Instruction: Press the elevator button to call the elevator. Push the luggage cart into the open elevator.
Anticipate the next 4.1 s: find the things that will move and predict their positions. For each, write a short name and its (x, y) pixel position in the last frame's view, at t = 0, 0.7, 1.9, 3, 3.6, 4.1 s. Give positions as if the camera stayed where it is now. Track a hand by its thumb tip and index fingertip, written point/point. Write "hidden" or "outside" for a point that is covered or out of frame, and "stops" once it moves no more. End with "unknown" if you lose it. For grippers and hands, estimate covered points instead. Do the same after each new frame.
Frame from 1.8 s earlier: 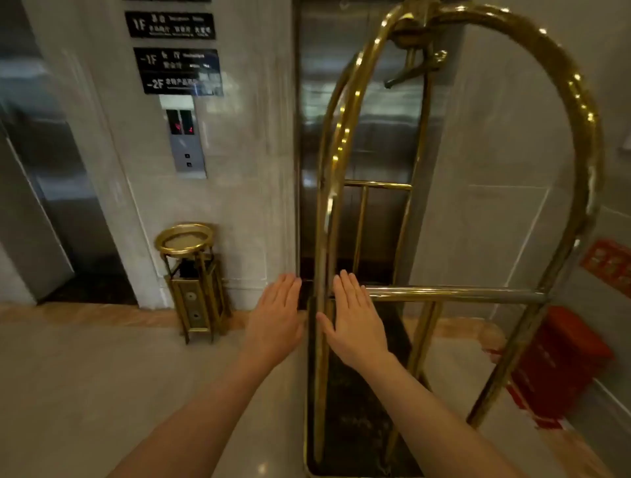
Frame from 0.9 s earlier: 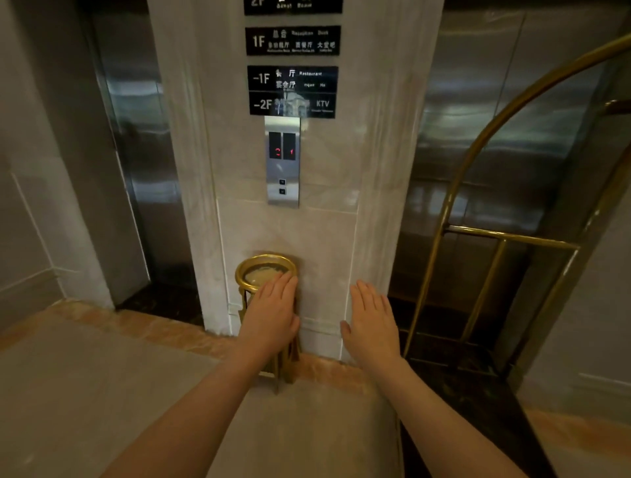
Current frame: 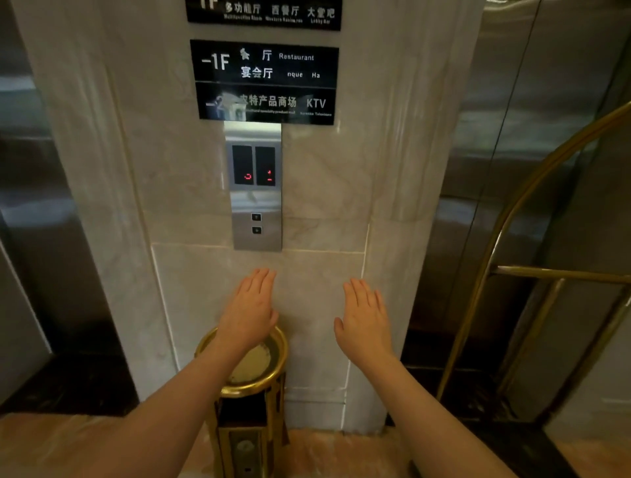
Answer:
left hand: (272, 302)/(270, 265) (261, 244)/(259, 220) (299, 268)/(300, 242) outside unknown
right hand: (336, 311)/(349, 277) (316, 254)/(324, 232) (340, 266)/(349, 240) outside unknown

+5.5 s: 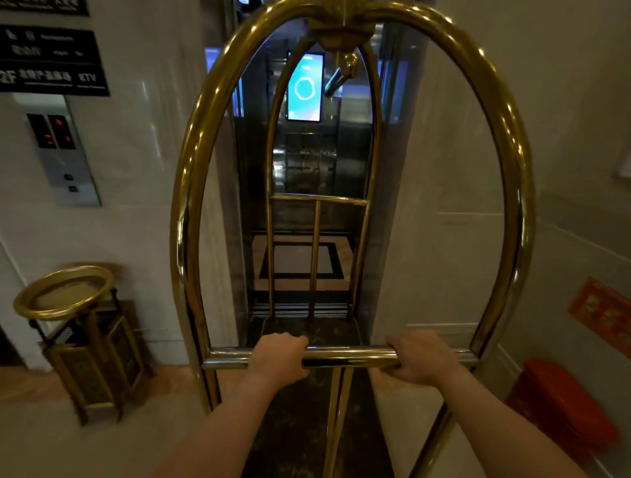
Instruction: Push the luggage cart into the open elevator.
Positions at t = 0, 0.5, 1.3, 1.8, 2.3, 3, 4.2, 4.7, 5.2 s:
brass luggage cart: (333, 276) (330, 248) (320, 222) (318, 213) (318, 201) (311, 184) (309, 167) (306, 164) (308, 161)
left hand: (311, 366)/(305, 355) (309, 312)/(302, 305) (306, 265)/(303, 260) (304, 248)/(301, 243) (305, 231)/(302, 228) (303, 211)/(300, 206) (301, 186)/(299, 183) (300, 181)/(299, 179) (300, 175)/(299, 174)
right hand: (381, 366)/(387, 353) (372, 318)/(368, 311) (339, 264)/(340, 259) (333, 247)/(335, 242) (330, 230)/(331, 227) (323, 208)/(325, 206) (318, 187)/(319, 184) (316, 182)/(317, 180) (314, 178)/(316, 175)

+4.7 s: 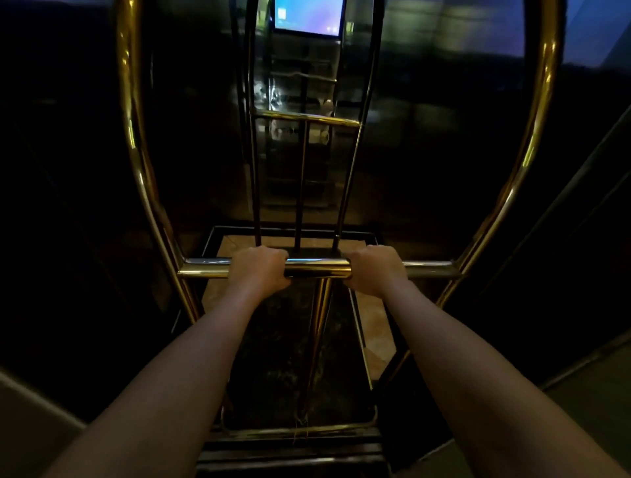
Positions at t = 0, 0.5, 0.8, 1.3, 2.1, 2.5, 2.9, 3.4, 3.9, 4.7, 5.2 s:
brass luggage cart: (313, 207) (316, 175) (313, 160) (310, 152) (313, 162) (309, 149) (313, 147) (323, 135) stops
left hand: (291, 275)/(285, 267) (292, 224)/(289, 218) (291, 206)/(287, 200) (292, 202)/(287, 197) (292, 214)/(287, 205) (212, 110)/(206, 89) (207, 63)/(181, 32) (210, 61)/(188, 34) (212, 66)/(190, 31) stops
right hand: (345, 274)/(347, 264) (333, 229)/(338, 220) (330, 208)/(333, 201) (331, 202)/(331, 193) (330, 214)/(333, 208) (332, 214)/(330, 205) (332, 215)/(332, 204) (433, 108)/(442, 89) (443, 103)/(457, 97) stops

